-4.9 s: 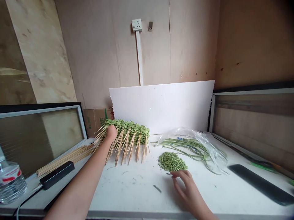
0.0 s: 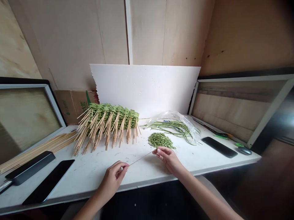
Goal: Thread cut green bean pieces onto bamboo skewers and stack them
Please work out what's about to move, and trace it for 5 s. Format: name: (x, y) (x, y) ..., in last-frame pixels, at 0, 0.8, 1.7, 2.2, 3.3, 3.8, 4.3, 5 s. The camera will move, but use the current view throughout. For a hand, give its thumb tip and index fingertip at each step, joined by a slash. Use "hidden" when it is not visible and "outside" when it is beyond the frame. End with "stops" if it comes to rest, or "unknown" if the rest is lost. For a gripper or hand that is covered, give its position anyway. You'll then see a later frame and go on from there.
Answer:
bamboo skewer: (139, 159) (140, 160) (143, 155) (139, 152) (143, 155) stops
cut green bean piece: (154, 151) (154, 152) (157, 150) (131, 167) stops
left hand: (127, 168)/(129, 169) (128, 168)/(129, 169) (132, 161)/(134, 163) (130, 158)/(131, 159) (131, 160)/(131, 162) stops

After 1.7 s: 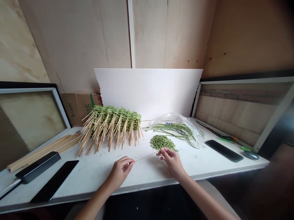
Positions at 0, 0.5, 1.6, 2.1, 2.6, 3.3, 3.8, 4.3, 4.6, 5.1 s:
bamboo skewer: (144, 158) (140, 154) (144, 157) (144, 157) (144, 158) (144, 157) (144, 158) (142, 161) (141, 160) (136, 147)
cut green bean piece: (158, 152) (133, 169) (133, 169) (133, 169) (133, 169) (133, 169) (133, 169) (133, 169) (133, 169) (132, 167)
cut green bean piece: hidden hidden (160, 151) (159, 152) (159, 152) (159, 151) (159, 153) (153, 156) (148, 156) (141, 142)
left hand: (133, 163)/(136, 165) (132, 160)/(133, 162) (132, 162)/(133, 164) (132, 162)/(133, 164) (132, 163)/(133, 165) (132, 162)/(133, 165) (132, 163)/(133, 165) (133, 164)/(135, 166) (133, 164)/(134, 165) (126, 157)/(127, 157)
right hand: (161, 149)/(159, 153) (159, 152)/(158, 146) (163, 150)/(161, 149) (164, 150)/(161, 151) (163, 151)/(161, 151) (163, 150)/(160, 151) (161, 151)/(159, 153) (157, 154)/(154, 157) (152, 156)/(151, 156) (133, 168)/(132, 170)

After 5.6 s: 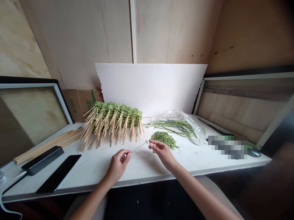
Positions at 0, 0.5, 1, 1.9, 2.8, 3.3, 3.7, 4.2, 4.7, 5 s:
bamboo skewer: (139, 147) (140, 150) (140, 151) (140, 149) (140, 150) (140, 150) (139, 154) (139, 152) (139, 151) (138, 148)
cut green bean piece: (150, 142) (149, 145) (147, 147) (159, 140) (158, 140) (157, 142) (146, 151) (141, 157) stops
cut green bean piece: (147, 142) (148, 145) (147, 148) (145, 146) (146, 147) (146, 147) (145, 150) (146, 148) (145, 148) (144, 145)
right hand: (150, 145)/(149, 144) (150, 144)/(149, 147) (147, 147)/(148, 151) (160, 139)/(158, 138) (160, 139)/(158, 141) (159, 140)/(157, 141) (150, 149)/(148, 151) (149, 148)/(148, 151) (147, 150)/(145, 149) (145, 154)/(140, 155)

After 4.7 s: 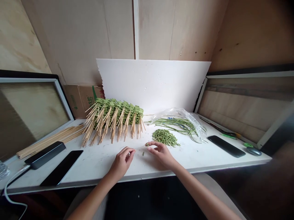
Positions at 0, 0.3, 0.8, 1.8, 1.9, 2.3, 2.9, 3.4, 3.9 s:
cut green bean piece: (143, 153) (143, 153) (154, 140) (159, 137) (160, 138) (160, 138) (159, 140) (157, 140) (152, 145)
right hand: (149, 147)/(147, 146) (146, 151)/(142, 152) (155, 141)/(154, 142) (163, 136)/(160, 135) (163, 137)/(160, 135) (162, 136)/(159, 137) (161, 138)/(160, 138) (162, 138)/(160, 140) (154, 144)/(152, 146)

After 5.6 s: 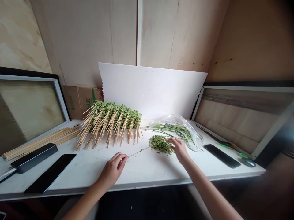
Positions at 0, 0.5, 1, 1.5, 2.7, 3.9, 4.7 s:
bamboo skewer: (136, 153) (84, 166) stops
cut green bean piece: (142, 150) (113, 157) (113, 157) (113, 157) (113, 157) hidden hidden
cut green bean piece: (141, 151) (111, 158) stops
long green bean: hidden hidden hidden (178, 108) (120, 149) (111, 159) (109, 162)
left hand: (126, 159)/(128, 160) (122, 160)/(123, 163) (109, 156)/(109, 160) (98, 157)/(98, 160) (115, 146)/(118, 150) (134, 152)/(138, 151) (138, 154)/(139, 158)
right hand: (170, 138)/(168, 141) (175, 132)/(177, 132) unknown

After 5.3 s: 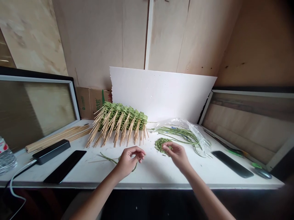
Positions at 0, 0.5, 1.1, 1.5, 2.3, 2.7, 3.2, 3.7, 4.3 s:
bamboo skewer: (101, 161) (101, 161) (101, 161) (101, 161) hidden hidden hidden hidden (118, 173)
long green bean: (119, 163) (120, 163) (115, 165) (115, 170) (114, 169) (111, 173) (133, 162) (108, 179) (94, 185)
left hand: (144, 153)/(145, 156) (132, 140)/(132, 138) (146, 154)/(142, 147) (152, 163)/(149, 150) (147, 158)/(148, 157) (143, 162)/(148, 170) (147, 161)/(148, 165) (133, 147)/(133, 150) (121, 146)/(119, 150)
right hand: (163, 148)/(162, 148) (172, 146)/(172, 146) (153, 161)/(150, 152) (149, 162)/(146, 159) (150, 159)/(149, 158) (148, 163)/(149, 169) (149, 160)/(148, 164) (152, 156)/(152, 157) (126, 178)/(123, 174)

